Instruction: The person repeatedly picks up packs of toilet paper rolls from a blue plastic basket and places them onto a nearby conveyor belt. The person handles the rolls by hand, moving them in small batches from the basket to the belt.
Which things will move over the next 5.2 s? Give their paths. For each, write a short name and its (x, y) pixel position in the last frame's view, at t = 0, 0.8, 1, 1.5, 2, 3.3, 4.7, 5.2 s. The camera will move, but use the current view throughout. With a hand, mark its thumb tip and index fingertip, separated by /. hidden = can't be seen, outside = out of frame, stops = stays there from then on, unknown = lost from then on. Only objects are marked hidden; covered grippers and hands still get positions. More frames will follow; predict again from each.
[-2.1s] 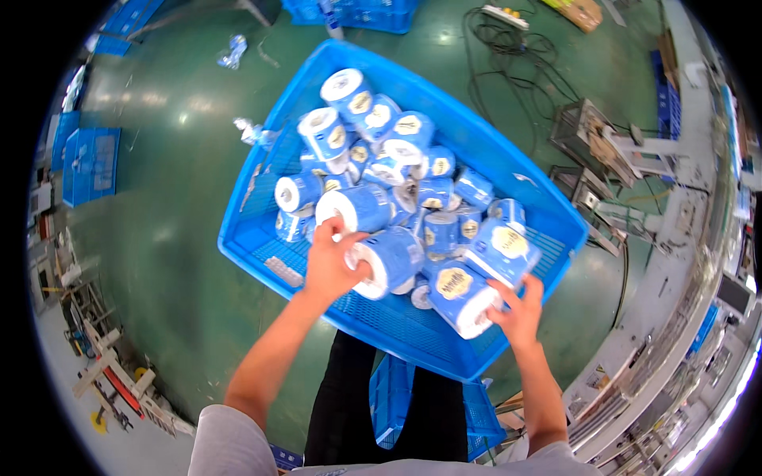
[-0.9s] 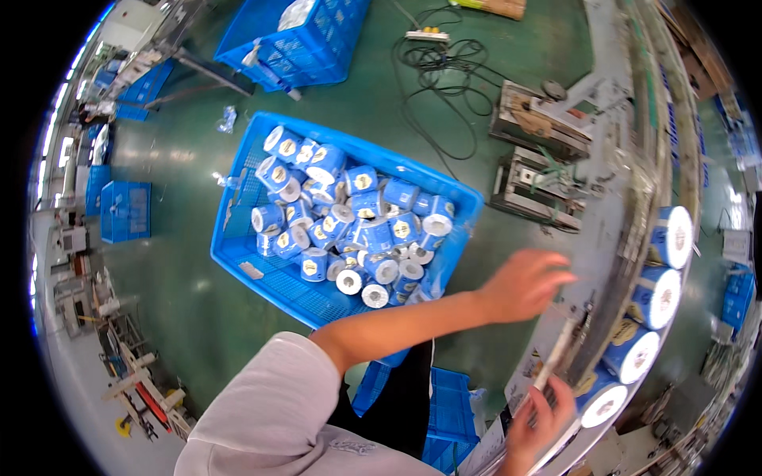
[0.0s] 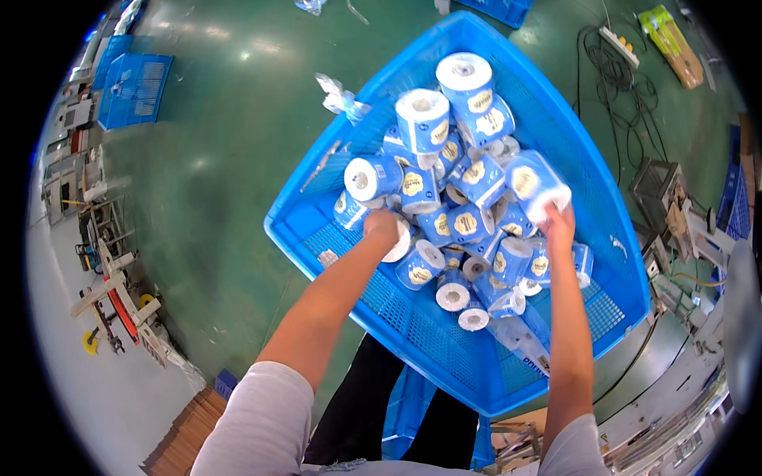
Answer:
pair of blue-wrapped toilet rolls: (383, 208) (395, 197) (389, 203) (391, 203) (479, 244) hidden hidden hidden
pair of blue-wrapped toilet rolls: (537, 187) (524, 185) (514, 241) (519, 308) (543, 358) outside hidden hidden
left hand: (391, 238)/(385, 226) (393, 207)/(396, 195) (393, 221)/(389, 202) (399, 227)/(392, 200) (473, 263)/(465, 235) (656, 427)/(669, 426) (445, 285)/(422, 266) (418, 252)/(407, 245)
right hand: (548, 204)/(552, 190) (535, 207)/(528, 204) (525, 267)/(520, 258) (526, 330)/(524, 318) (546, 383)/(557, 367) outside (589, 350)/(598, 338) (538, 224)/(544, 219)

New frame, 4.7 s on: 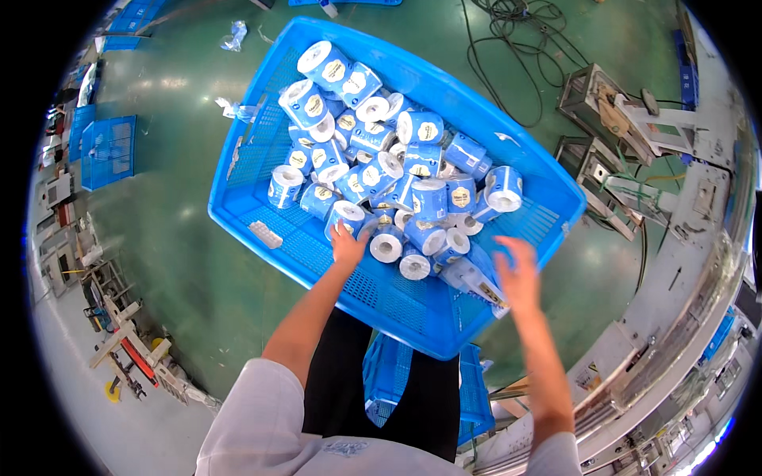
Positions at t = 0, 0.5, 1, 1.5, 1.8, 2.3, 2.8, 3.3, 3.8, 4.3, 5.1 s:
pair of blue-wrapped toilet rolls: (345, 220) (357, 216) (377, 192) (359, 198) (337, 207) (656, 278) (660, 376) (711, 322) (711, 322) hidden hidden
pair of blue-wrapped toilet rolls: (421, 144) (421, 144) (413, 140) (418, 139) (412, 158) (662, 420) (606, 446) (653, 409) (672, 391) hidden hidden
left hand: (364, 234)/(340, 222) (341, 214)/(334, 213) (376, 195)/(382, 184) (351, 218)/(358, 206) (332, 229)/(337, 206) (621, 315)/(661, 284) (658, 402)/(668, 390) (574, 330)/(600, 326) (409, 313)/(427, 302) (379, 253)/(381, 233) (373, 238)/(374, 223)
right hand: (511, 253)/(517, 237) (453, 161)/(461, 156) (444, 156)/(433, 145) (421, 145)/(416, 134) (439, 186)/(436, 166) (619, 426)/(643, 428) (582, 464)/(594, 453) (626, 423)/(644, 412) (643, 405)/(667, 389) (429, 272)/(437, 259) (412, 257)/(412, 252)

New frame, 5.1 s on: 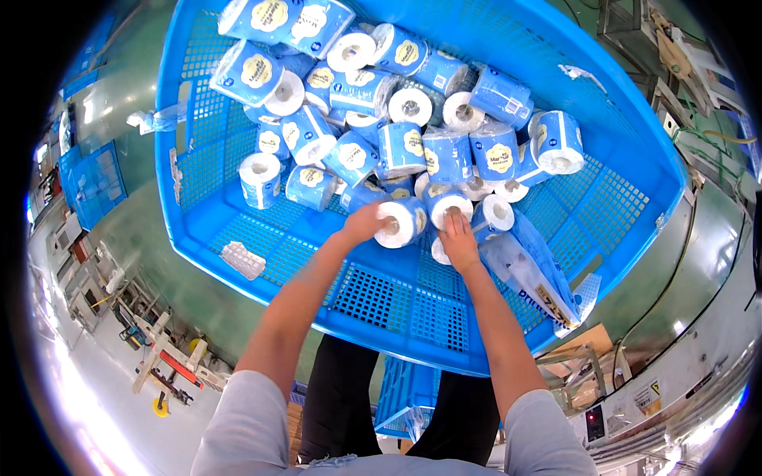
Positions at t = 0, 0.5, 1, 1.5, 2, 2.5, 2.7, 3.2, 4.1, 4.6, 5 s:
pair of blue-wrapped toilet rolls: (400, 221) (395, 130) (732, 330) (705, 409) hidden hidden hidden hidden hidden hidden hidden
pair of blue-wrapped toilet rolls: (449, 223) (458, 255) (681, 468) (643, 472) (705, 432) hidden hidden hidden hidden hidden hidden
pair of blue-wrapped toilet rolls: hidden hidden hidden hidden (470, 334) (368, 201) (373, 202) (390, 209) (305, 120) (696, 288) hidden
pair of blue-wrapped toilet rolls: hidden hidden hidden hidden hidden (488, 216) (486, 223) (509, 199) (540, 122) (650, 401) (657, 470)
left hand: (390, 224)/(388, 202) (394, 145)/(394, 146) (701, 387)/(736, 347) (698, 430)/(712, 414) (604, 328)/(634, 322) (384, 217)/(366, 190) (380, 209)/(366, 187) (373, 209)/(367, 192) (293, 135)/(298, 138) (599, 340)/(633, 295) unknown
right hand: (443, 239)/(443, 231) (454, 284)/(462, 259) (648, 471)/(663, 475) outside/(631, 473) (592, 417)/(607, 404) (495, 209)/(503, 215) (496, 218)/(506, 219) (530, 196)/(533, 180) (536, 143)/(558, 143) (638, 434)/(664, 420) outside

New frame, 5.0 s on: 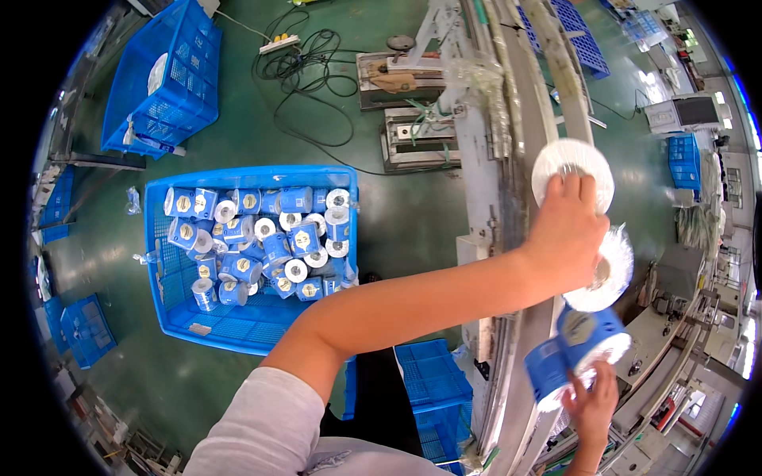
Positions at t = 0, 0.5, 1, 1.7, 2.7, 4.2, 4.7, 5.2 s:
pair of blue-wrapped toilet rolls: (583, 224) (559, 178) hidden hidden hidden hidden hidden hidden
pair of blue-wrapped toilet rolls: (576, 355) (554, 309) (553, 245) hidden hidden hidden hidden hidden
pair of blue-wrapped toilet rolls: (219, 294) (219, 294) (219, 294) (218, 296) (206, 301) (558, 204) (532, 73) hidden
pair of blue-wrapped toilet rolls: hidden hidden hidden (247, 274) (227, 255) (562, 329) (550, 208) hidden
left hand: (585, 259)/(587, 227) (524, 231)/(542, 204) (231, 288)/(216, 294) (205, 294)/(201, 291) (204, 317)/(197, 302) (590, 182)/(597, 172) (357, 267)/(366, 256) (250, 311)/(233, 299)
right hand: (573, 391)/(577, 373) (569, 350)/(565, 332) (289, 285)/(286, 266) (254, 268)/(252, 259) (240, 268)/(229, 252) (554, 346)/(552, 333) (439, 311)/(424, 296) (302, 308)/(301, 301)

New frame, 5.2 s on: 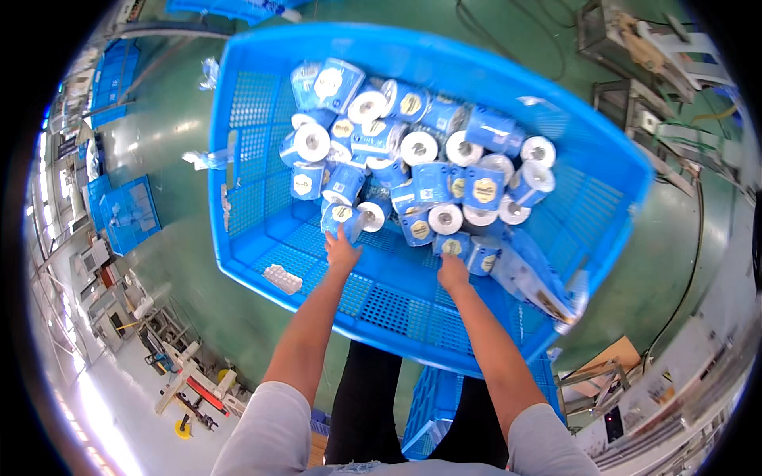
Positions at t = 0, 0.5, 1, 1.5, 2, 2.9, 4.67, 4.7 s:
pair of blue-wrapped toilet rolls: (343, 205) (332, 203) (350, 178) (348, 214) (561, 210) hidden hidden hidden
pair of blue-wrapped toilet rolls: (451, 246) (418, 231) (444, 187) (303, 171) (661, 374) (705, 430) hidden hidden
pair of blue-wrapped toilet rolls: (337, 86) (337, 86) (337, 86) (337, 86) (337, 86) (337, 86) (320, 127) (326, 122)
left hand: (360, 249)/(339, 225) (331, 219)/(324, 206) (354, 189)/(353, 185) (368, 218)/(354, 206) (517, 279)/(515, 225) unknown
right hand: (438, 268)/(438, 257) (417, 237)/(408, 226) (446, 190)/(442, 182) (318, 180)/(307, 165) (646, 414)/(681, 400) (681, 460)/(691, 450) (441, 139)/(441, 115) (441, 142)/(437, 119)

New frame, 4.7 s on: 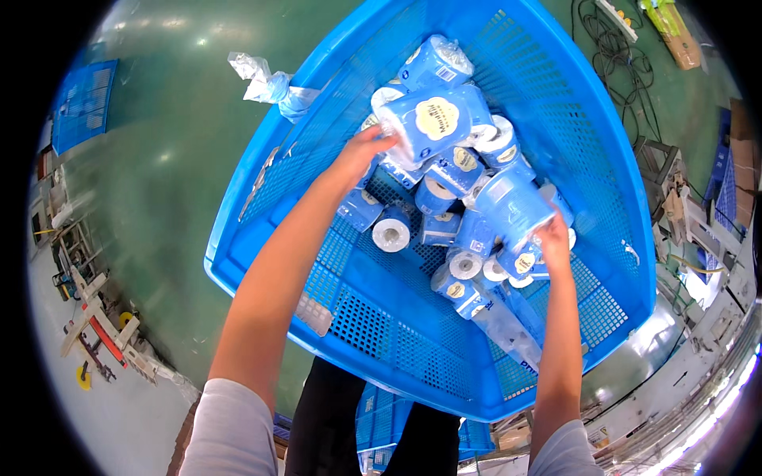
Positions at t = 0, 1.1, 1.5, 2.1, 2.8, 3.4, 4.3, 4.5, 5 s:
pair of blue-wrapped toilet rolls: (425, 126) (403, 230) (381, 203) (410, 261) (427, 267) (670, 452) (679, 421) hidden hidden
pair of blue-wrapped toilet rolls: (516, 208) (480, 107) (456, 122) (490, 233) (543, 364) outside (650, 446) hidden hidden
blue-wrapped toilet roll: hidden hidden hidden (547, 264) (547, 264) (547, 264) (547, 264) (541, 259) (511, 308)
left hand: (396, 141)/(397, 131) (383, 221)/(387, 204) (370, 192)/(374, 174) (415, 276)/(405, 262) (430, 273)/(423, 254) (658, 467)/(671, 461) (501, 327)/(505, 308) (464, 278)/(473, 244) (433, 282)/(425, 271)
right hand: (535, 225)/(539, 200) (486, 118)/(491, 108) (476, 134)/(483, 115) (505, 251)/(523, 232) (553, 382)/(568, 373) outside (576, 326)/(557, 316) (563, 260)/(543, 256) (519, 315)/(518, 310)

